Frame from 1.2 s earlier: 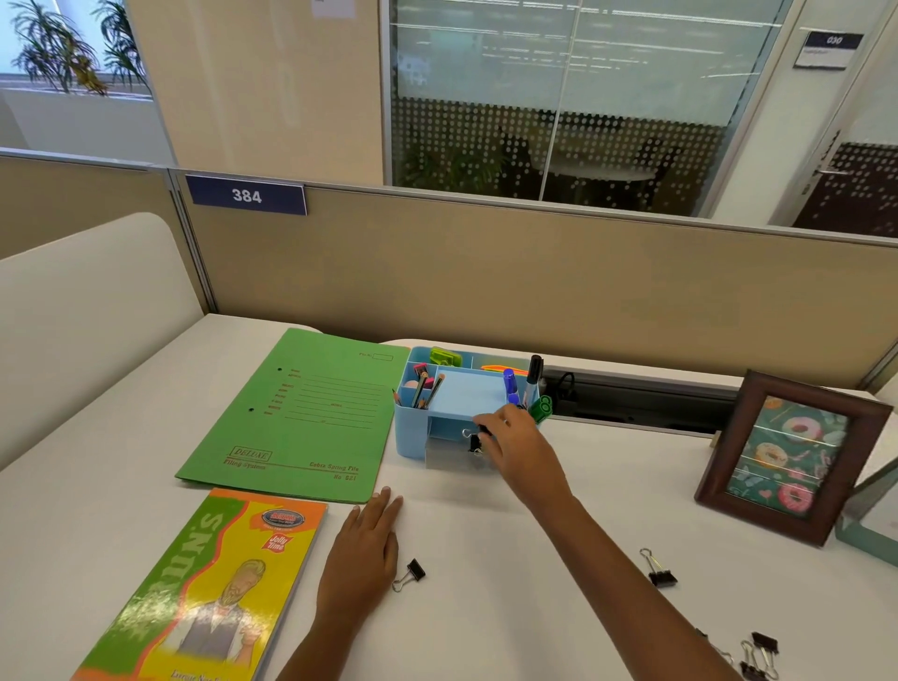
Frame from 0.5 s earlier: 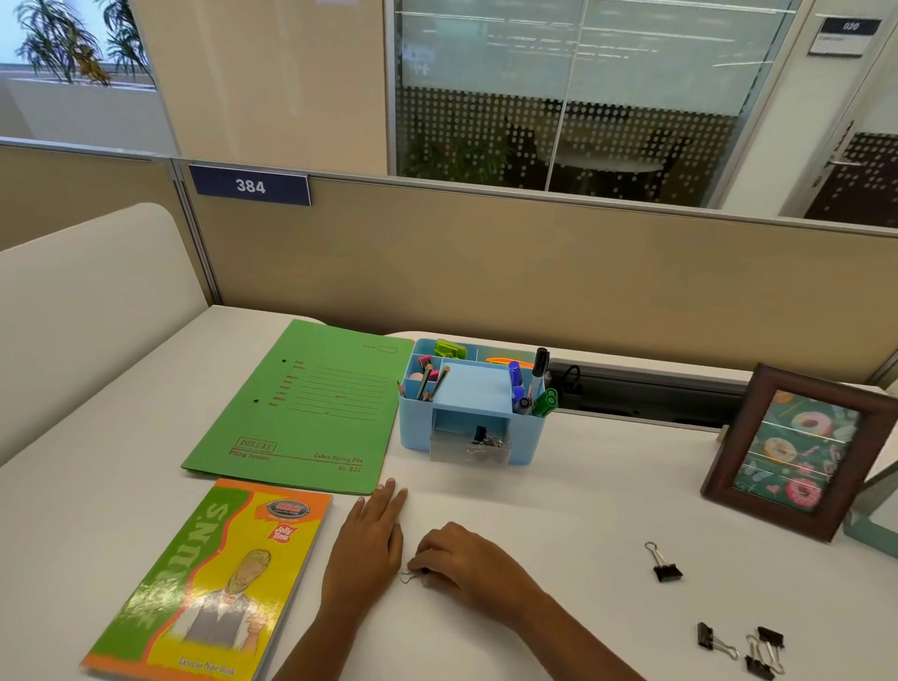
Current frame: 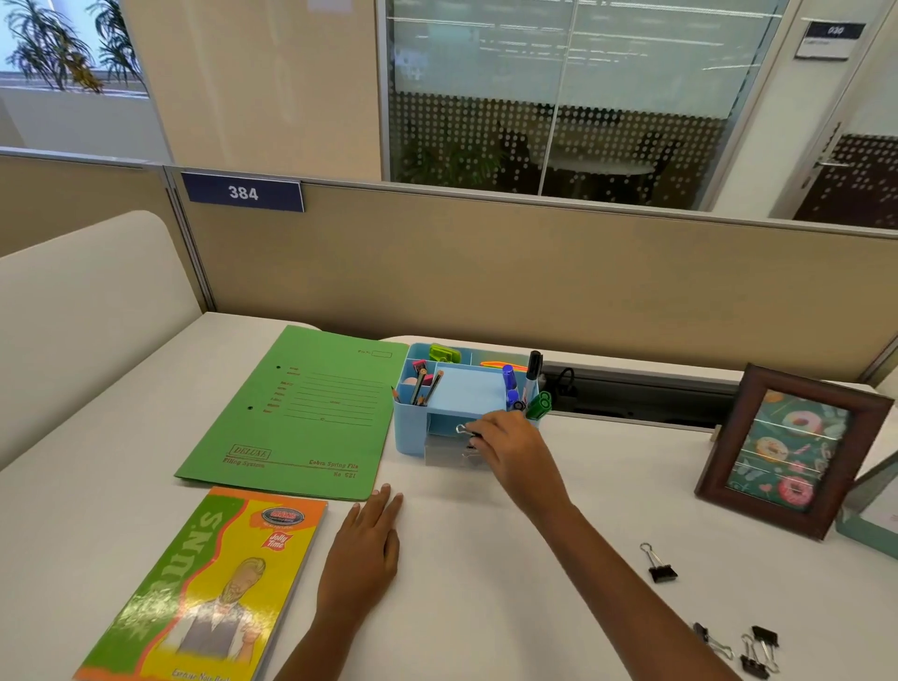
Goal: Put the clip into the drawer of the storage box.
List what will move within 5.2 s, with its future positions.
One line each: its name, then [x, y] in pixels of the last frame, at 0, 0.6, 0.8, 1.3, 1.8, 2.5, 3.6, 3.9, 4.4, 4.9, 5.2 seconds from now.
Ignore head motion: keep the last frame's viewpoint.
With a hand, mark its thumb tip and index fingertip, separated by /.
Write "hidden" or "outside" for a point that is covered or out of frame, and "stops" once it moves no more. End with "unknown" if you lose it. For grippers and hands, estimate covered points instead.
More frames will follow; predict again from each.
black binder clip: [659, 569] [652, 568] [650, 568] [545, 507] [491, 418] hidden hidden hidden hidden hidden hidden
black binder clip: [707, 637] [707, 637] [707, 637] [707, 637] [707, 637] hidden [503, 459] hidden hidden hidden hidden
black binder clip: [754, 663] [754, 663] [754, 663] [754, 663] [754, 663] [754, 663] [754, 663] [754, 663] [754, 663] [646, 577] [590, 533]
left hand: [385, 535]/[395, 511] [396, 541]/[395, 508] [402, 540]/[392, 512] [420, 540]/[408, 524] [420, 562]/[410, 519] [421, 560]/[403, 532] [449, 568]/[431, 543] [452, 570]/[436, 545] [448, 566]/[431, 538] stops
right hand: [473, 448]/[474, 431] [607, 537]/[608, 530] [640, 596]/[648, 569] [546, 525]/[535, 509] [479, 431]/[472, 406] [674, 605]/[659, 587] [508, 483]/[503, 463] [482, 445]/[474, 416] [590, 557]/[578, 531] [734, 666]/[706, 642] [666, 646]/[645, 621]

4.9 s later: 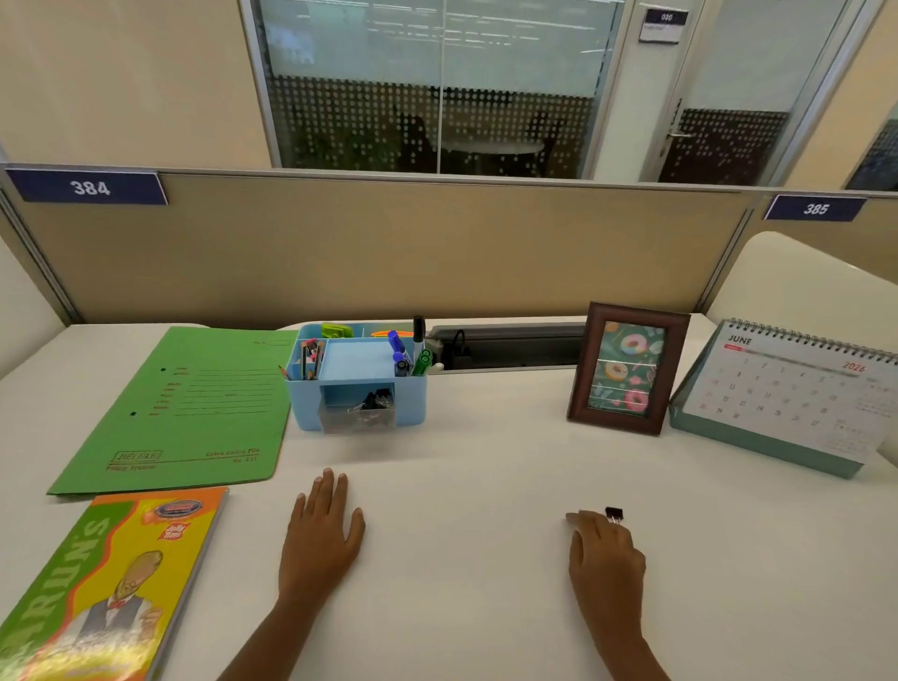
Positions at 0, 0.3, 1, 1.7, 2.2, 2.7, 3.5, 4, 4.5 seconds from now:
black binder clip: [505, 485] [458, 458] [357, 400] hidden hidden hidden hidden hidden hidden
clear plastic drawer of the storage box: [356, 417] [356, 417] [356, 417] [356, 417] [356, 417] [356, 417] [350, 415] [346, 400] [345, 400]
right hand: [585, 538]/[570, 528] [539, 539]/[524, 525] [368, 401]/[360, 381] [543, 480]/[535, 476] [585, 525]/[574, 506] [426, 448]/[417, 440] [336, 396]/[346, 361] [351, 399]/[351, 370] [354, 383]/[353, 359]

